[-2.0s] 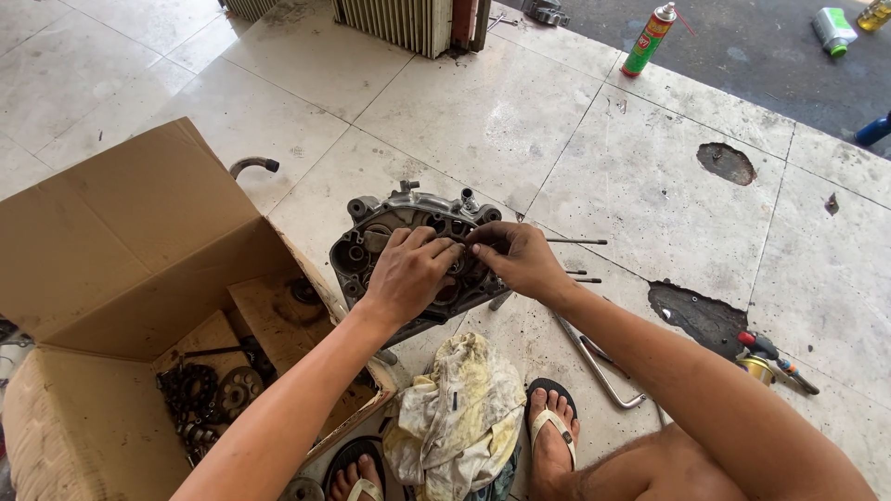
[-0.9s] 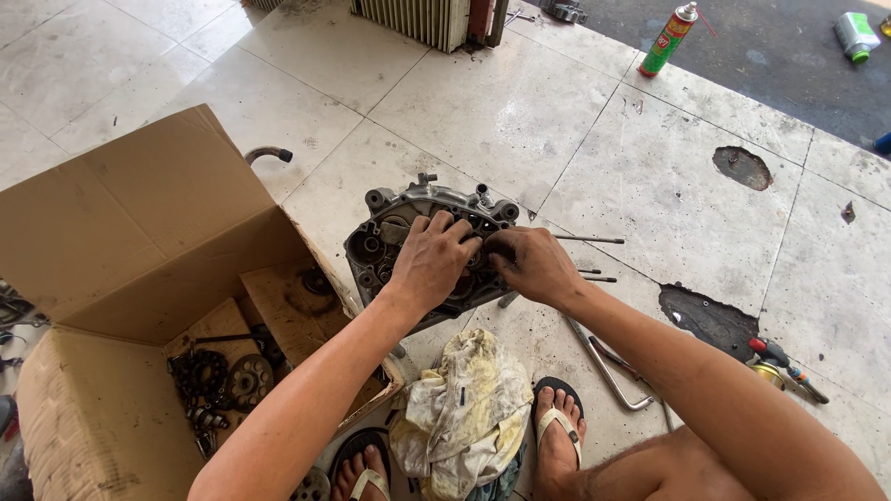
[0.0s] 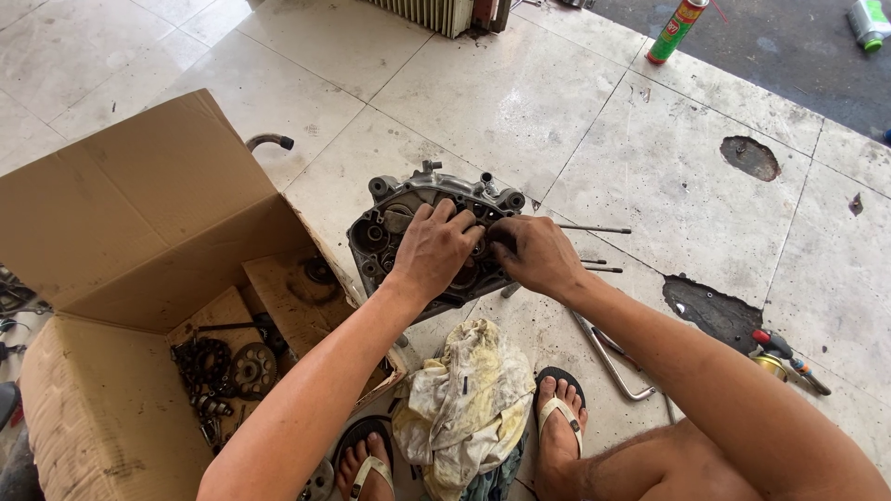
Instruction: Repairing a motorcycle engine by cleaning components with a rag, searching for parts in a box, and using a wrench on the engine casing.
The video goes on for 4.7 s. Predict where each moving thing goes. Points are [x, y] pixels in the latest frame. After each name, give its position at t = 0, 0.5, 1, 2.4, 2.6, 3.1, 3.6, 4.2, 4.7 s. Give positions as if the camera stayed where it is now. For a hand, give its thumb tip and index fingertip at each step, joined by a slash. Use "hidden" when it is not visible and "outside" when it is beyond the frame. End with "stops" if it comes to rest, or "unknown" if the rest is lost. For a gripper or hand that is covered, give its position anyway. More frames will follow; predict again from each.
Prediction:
L-shaped metal socket wrench: [606, 362] [606, 362] [606, 362] [658, 320] [618, 326] [564, 282] [563, 268] [570, 288] [560, 289]
left hand: [462, 243]/[467, 235] [465, 234]/[469, 235] [463, 256]/[474, 235] [467, 250]/[472, 232] [462, 228]/[469, 220] [460, 239]/[465, 225] [460, 241]/[459, 222] [457, 239]/[455, 210] [458, 241]/[454, 210]
right hand: [497, 248]/[492, 238] [498, 254]/[491, 237] [589, 325]/[593, 323] [664, 290]/[640, 294] [606, 312]/[597, 322] [520, 287]/[503, 263] [530, 268]/[519, 244] [537, 280]/[525, 263] [503, 284]/[487, 259]

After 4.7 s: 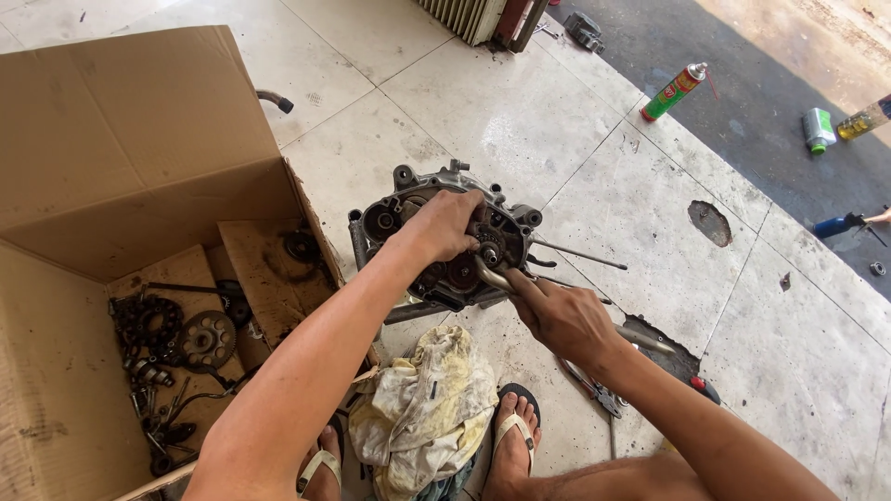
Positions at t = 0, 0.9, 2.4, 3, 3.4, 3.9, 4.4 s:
L-shaped metal socket wrench: [571, 313] [579, 308] [586, 312] [570, 291] [575, 293] [582, 317] [586, 308]
right hand: [520, 299]/[507, 271] [548, 293]/[546, 278] [548, 300]/[545, 283] [537, 279]/[536, 260] [546, 282]/[544, 264] [545, 304]/[539, 290] [536, 298]/[532, 279]

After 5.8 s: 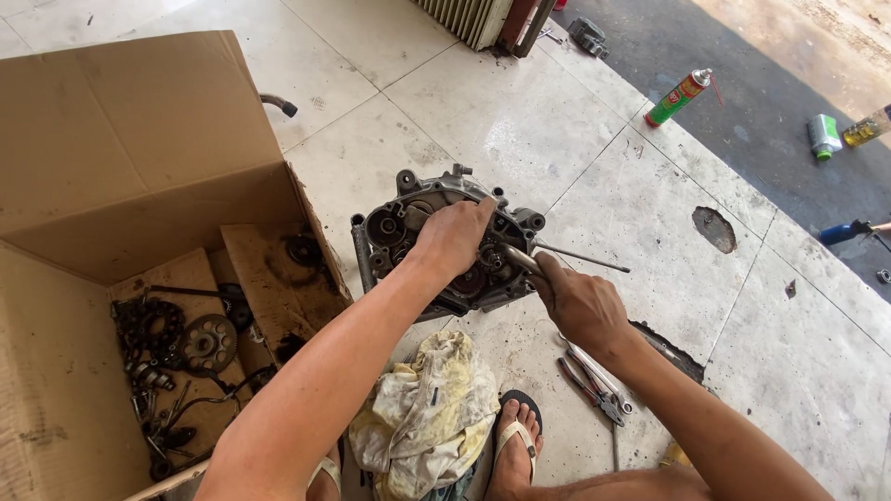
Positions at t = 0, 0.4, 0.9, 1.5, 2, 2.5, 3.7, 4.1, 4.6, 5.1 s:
L-shaped metal socket wrench: [574, 295] [578, 289] [575, 291] [578, 312] [592, 301] [584, 302] stops
left hand: [467, 237]/[484, 207] [463, 236]/[480, 212] [461, 233]/[481, 218] [461, 237]/[479, 220] [463, 232]/[482, 224] [468, 237]/[484, 243] [465, 239]/[484, 235] [471, 242]/[486, 241] stops
right hand: [540, 277]/[541, 262] [543, 274]/[548, 258] [541, 276]/[546, 263] [533, 306]/[536, 296] [554, 291]/[560, 282] [549, 286]/[555, 277] [543, 290]/[547, 278] [546, 289]/[552, 277] [541, 293]/[545, 282] [540, 295]/[544, 281]

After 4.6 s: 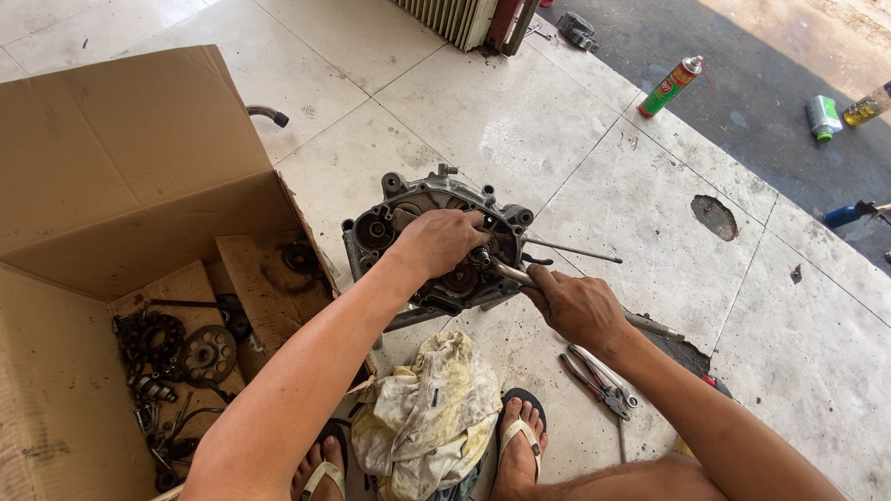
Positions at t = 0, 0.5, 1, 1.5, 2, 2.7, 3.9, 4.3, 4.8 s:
L-shaped metal socket wrench: [576, 301] [576, 301] [576, 304] [565, 299] [581, 283] [576, 299] [559, 272] [574, 285] [571, 306]
left hand: [458, 240]/[478, 240] [463, 232]/[477, 240] [466, 232]/[474, 238] [457, 236]/[479, 222] [452, 225]/[469, 212] [450, 229]/[464, 214] [453, 233]/[461, 215] [447, 224]/[454, 212] [465, 235]/[456, 201]
right hand: [530, 288]/[534, 277] [530, 290]/[534, 276] [527, 294]/[530, 279] [510, 292]/[514, 278] [533, 269]/[542, 256] [534, 282]/[540, 275] [518, 260]/[525, 247] [532, 271]/[539, 266] [524, 302]/[524, 287]

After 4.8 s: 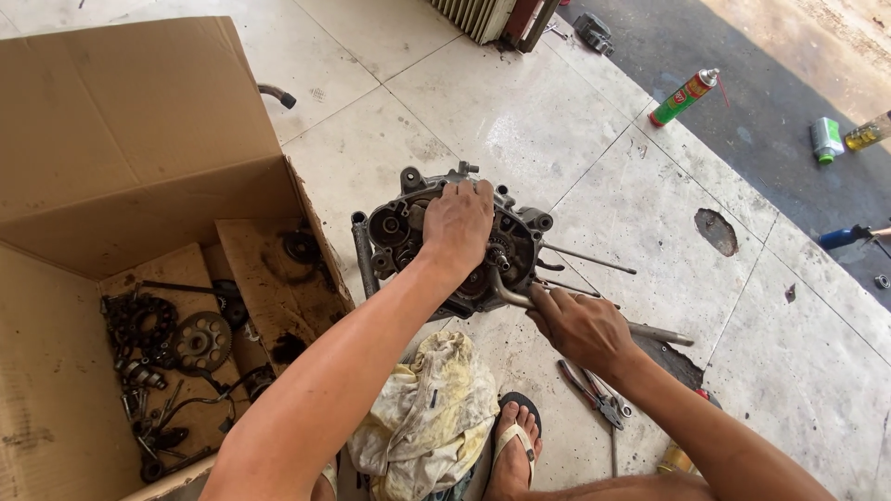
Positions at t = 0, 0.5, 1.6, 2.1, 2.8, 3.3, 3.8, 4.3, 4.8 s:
L-shaped metal socket wrench: [585, 317] [574, 316] [583, 316] [600, 295] [595, 325] [516, 349] [465, 364] stops
left hand: [481, 237]/[475, 202] [469, 226]/[474, 203] [463, 231]/[473, 204] [462, 232]/[473, 207] [474, 243]/[468, 202] outside outside [253, 259]/[256, 240] [297, 264]/[282, 240]
right hand: [539, 310]/[539, 296] [532, 309]/[537, 298] [536, 305]/[543, 297] [565, 284]/[576, 274] [557, 323]/[566, 321] [473, 367]/[479, 363] [375, 422]/[377, 419] [287, 367]/[283, 356] [368, 370]/[364, 349]

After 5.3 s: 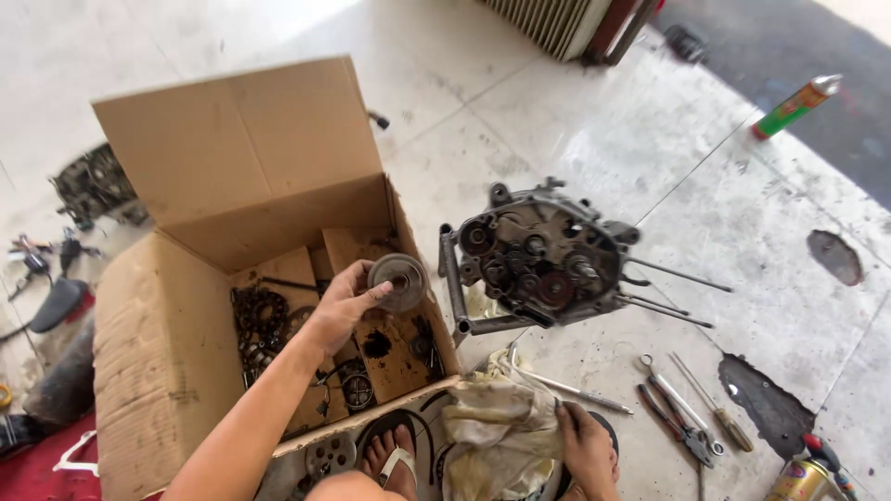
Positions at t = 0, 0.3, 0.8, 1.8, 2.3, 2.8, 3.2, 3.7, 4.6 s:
stained white-yellow rag: [501, 434] [607, 481] [634, 475] [610, 428] [634, 441] [664, 439] [614, 445] [599, 424] [628, 465]
round metal clutch drum: [398, 283] [547, 337] hidden hidden hidden [570, 395] hidden hidden [602, 290]
left hand: [388, 291]/[388, 269] [559, 309]/[568, 310] [678, 428]/[658, 424] [571, 376]/[599, 381] [630, 412]/[611, 371] [559, 367]/[579, 361] [564, 371]/[573, 375] [583, 374]/[609, 367] [591, 314]/[581, 266]
right hand: [558, 413]/[563, 407] [695, 454]/[659, 434] [681, 398]/[682, 406] [558, 395]/[573, 389] [626, 394]/[619, 385] [809, 409]/[733, 379] [603, 408]/[603, 396] [557, 406]/[561, 408] [623, 290]/[626, 276]

